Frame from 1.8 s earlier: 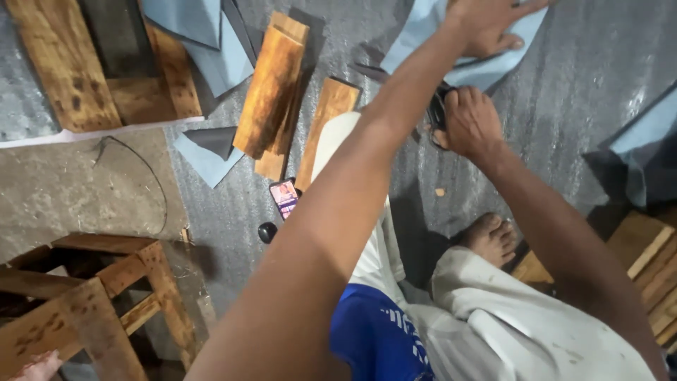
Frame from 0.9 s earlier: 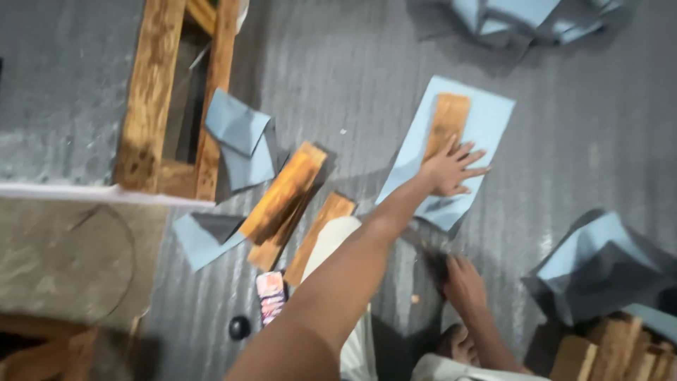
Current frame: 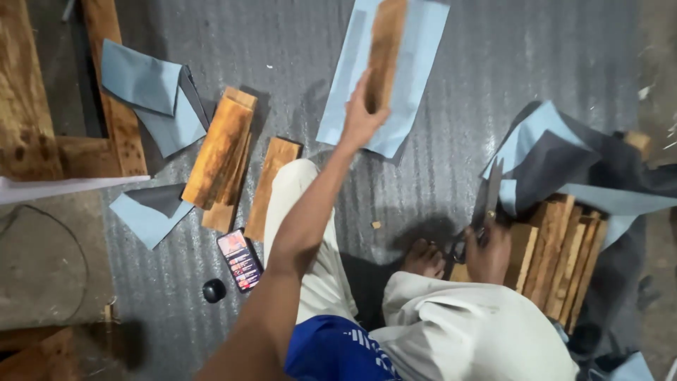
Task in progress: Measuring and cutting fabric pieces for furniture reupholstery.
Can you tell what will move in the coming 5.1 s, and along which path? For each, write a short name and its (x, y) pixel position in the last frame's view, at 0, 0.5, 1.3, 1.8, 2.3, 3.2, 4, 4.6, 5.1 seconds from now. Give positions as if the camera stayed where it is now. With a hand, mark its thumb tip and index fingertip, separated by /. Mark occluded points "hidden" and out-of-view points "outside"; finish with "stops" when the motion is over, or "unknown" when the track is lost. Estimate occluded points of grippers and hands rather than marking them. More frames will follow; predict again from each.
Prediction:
wooden plank with dark knot: (385, 53) (490, 163) (485, 166) (480, 164) (378, 129) (377, 148) (384, 141) (446, 153) (419, 178)
large black-handled scissors: (489, 212) (452, 245) stops
blue and grey fabric rectangle: (383, 74) (369, 93) (238, 66) (238, 66) (238, 66) (238, 66) (238, 66) (238, 66) (228, 8)
blue and grey fabric rectangle: hidden hidden (369, 98) (361, 90) (377, 137) (380, 146) (391, 145) (295, 66) (329, 73)
left hand: (389, 109)/(369, 68) (366, 165)/(388, 140) (266, 92)/(262, 83) (375, 163)/(381, 147) (367, 226)/(371, 213) (339, 214)/(329, 208) (341, 127)/(324, 118) (205, 77)/(190, 74) (271, 55)/(262, 49)
right hand: (465, 231)/(486, 221) (477, 165)/(481, 154) (486, 167)/(510, 152) (525, 144)/(534, 141) (414, 85)/(413, 82) (409, 90)/(418, 70) (407, 160)/(409, 122) (432, 199)/(454, 179) (417, 215)/(443, 186)

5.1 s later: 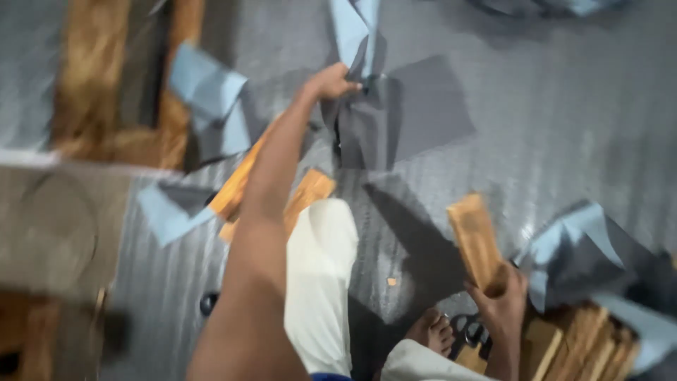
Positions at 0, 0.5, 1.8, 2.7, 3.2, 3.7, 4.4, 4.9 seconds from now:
wooden plank with dark knot: (478, 243) (464, 265) (448, 263) (464, 276) stops
long grey and blue fabric strip: (592, 265) (592, 265) (498, 176) (462, 193) (543, 177) (466, 167) (451, 178) (442, 163)
right hand: (470, 283)/(504, 262) (457, 298)/(488, 279) (439, 293)/(470, 270) (634, 334)/(654, 331) outside (668, 246)/outside (501, 245)/(503, 239) (526, 201)/(556, 183)

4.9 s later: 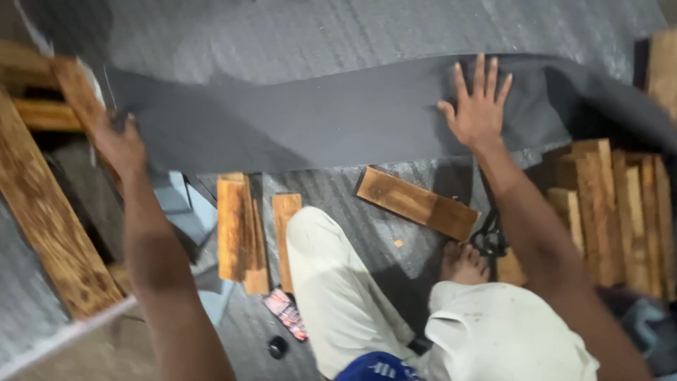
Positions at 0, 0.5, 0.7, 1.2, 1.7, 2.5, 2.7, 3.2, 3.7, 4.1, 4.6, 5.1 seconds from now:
long grey and blue fabric strip: (349, 116) (390, 96) (429, 94) (445, 97) (458, 101) (456, 106) (455, 102) (455, 97) (456, 96) (455, 94) (462, 102) (464, 96)
left hand: (127, 114)/(107, 107) (211, 56)/(199, 46) (382, 84)/(378, 72) (297, 126)/(278, 113) (309, 122)/(304, 126) (305, 116)/(301, 120) (302, 115)/(296, 120) (305, 117)/(302, 120) (318, 114)/(298, 96) (343, 116)/(327, 89) (338, 118)/(322, 92) (312, 109)/(303, 103)
right hand: (437, 102)/(456, 66) (440, 98)/(458, 70) (430, 99)/(430, 86) (426, 93)/(432, 72) (459, 90)/(462, 74) (455, 108)/(461, 86) (455, 108)/(457, 81) (456, 86)/(460, 77) (458, 104)/(473, 88) (460, 116)/(469, 90) (426, 108)/(444, 74) (470, 96)/(479, 85)

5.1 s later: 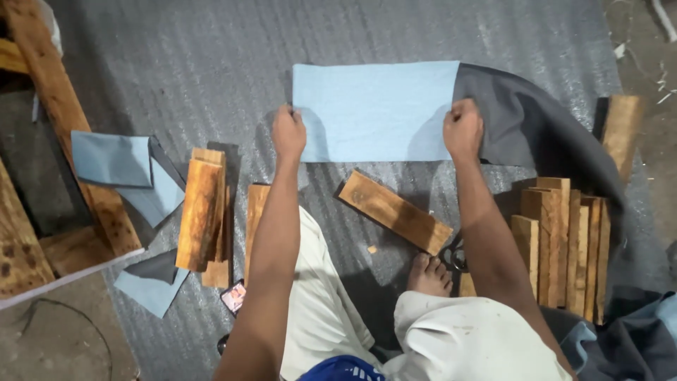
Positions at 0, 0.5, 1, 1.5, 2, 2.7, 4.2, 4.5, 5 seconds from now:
wooden plank with dark knot: (396, 213) (383, 205) (353, 116) (370, 110) (357, 112) stops
large black-handled scissors: (455, 250) (455, 250) (455, 250) (455, 250) (481, 222) (484, 232) (433, 179) (437, 172) (438, 170)
long grey and blue fabric strip: (442, 112) (440, 109) (428, 114) (446, 109) (442, 116) (446, 111) (436, 116) stops
left hand: (297, 111)/(288, 104) (317, 109)/(304, 83) (285, 126)/(278, 125) (299, 126)/(292, 126) (291, 117)/(286, 119) (307, 103)/(289, 91) (484, 157)/(487, 143) stops
right hand: (446, 113)/(454, 104) (381, 220)/(373, 195) (364, 135)/(342, 115) (389, 142)/(384, 114) (467, 256)/(490, 236) (473, 259)/(484, 249) (440, 225)/(430, 220) (440, 223)/(433, 221) (429, 223)/(428, 221)

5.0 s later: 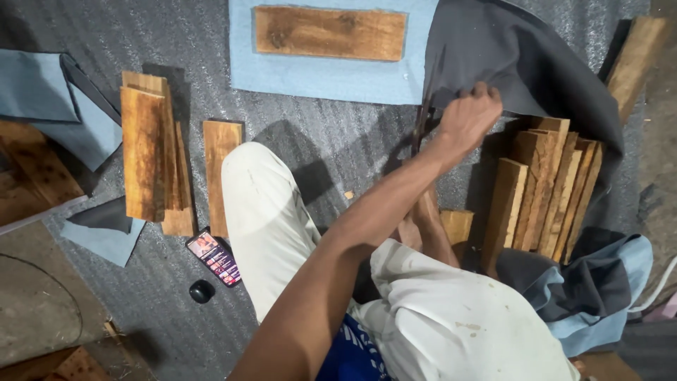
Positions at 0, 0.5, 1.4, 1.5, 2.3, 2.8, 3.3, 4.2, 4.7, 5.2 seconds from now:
large black-handled scissors: (423, 116) (422, 120) (423, 128) (420, 126) (420, 124) (419, 133) (423, 122) (423, 113) (426, 111) (427, 106)
long grey and blue fabric strip: (428, 51) (427, 56) (427, 64) (423, 61) (423, 68) (423, 70) (424, 70) (427, 60) (429, 53) (431, 51)
left hand: (472, 105)/(485, 86) (473, 101)/(484, 88) (397, 112)/(403, 127) (405, 101)/(406, 118) (416, 103)/(416, 118) (418, 107)/(420, 116) (419, 105)/(417, 119) (418, 102)/(415, 116) (419, 100)/(417, 112) (419, 101)/(419, 106)
right hand: (408, 175)/(406, 171) (412, 172)/(407, 171) (412, 162)/(408, 170) (411, 162)/(406, 171) (410, 162)/(405, 171) (404, 168)/(404, 178) (406, 157)/(404, 165) (410, 139)/(407, 148) (413, 137)/(410, 150) (416, 129)/(409, 143)

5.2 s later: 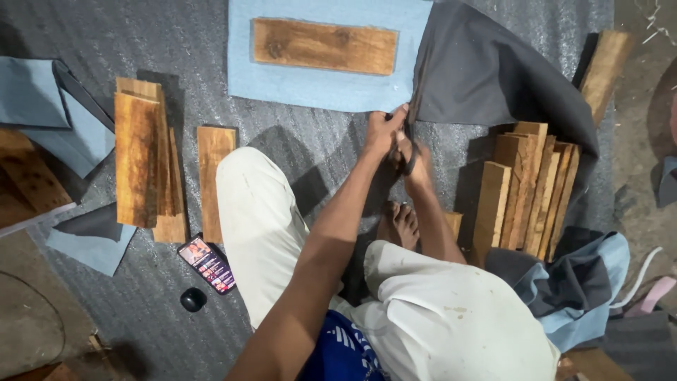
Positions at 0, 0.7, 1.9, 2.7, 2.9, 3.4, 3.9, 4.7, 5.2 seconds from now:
large black-handled scissors: (414, 111) (413, 109) (408, 100) (417, 89) (416, 82) (425, 61) (425, 49) (422, 47) (425, 33)
left hand: (405, 107)/(406, 112) (402, 105)/(403, 106) (395, 102)/(397, 106) (396, 105)/(397, 103) (397, 103)/(398, 100) (403, 100)/(403, 99) (402, 99)/(406, 100) (401, 100)/(405, 107) (400, 100)/(402, 105)
right hand: (403, 133)/(396, 147) (405, 127)/(398, 141) (400, 117)/(397, 135) (405, 107)/(398, 119) (409, 100)/(399, 116) (415, 85)/(407, 100) (417, 72)/(409, 94) (412, 66)/(412, 84) (415, 53)/(411, 72)

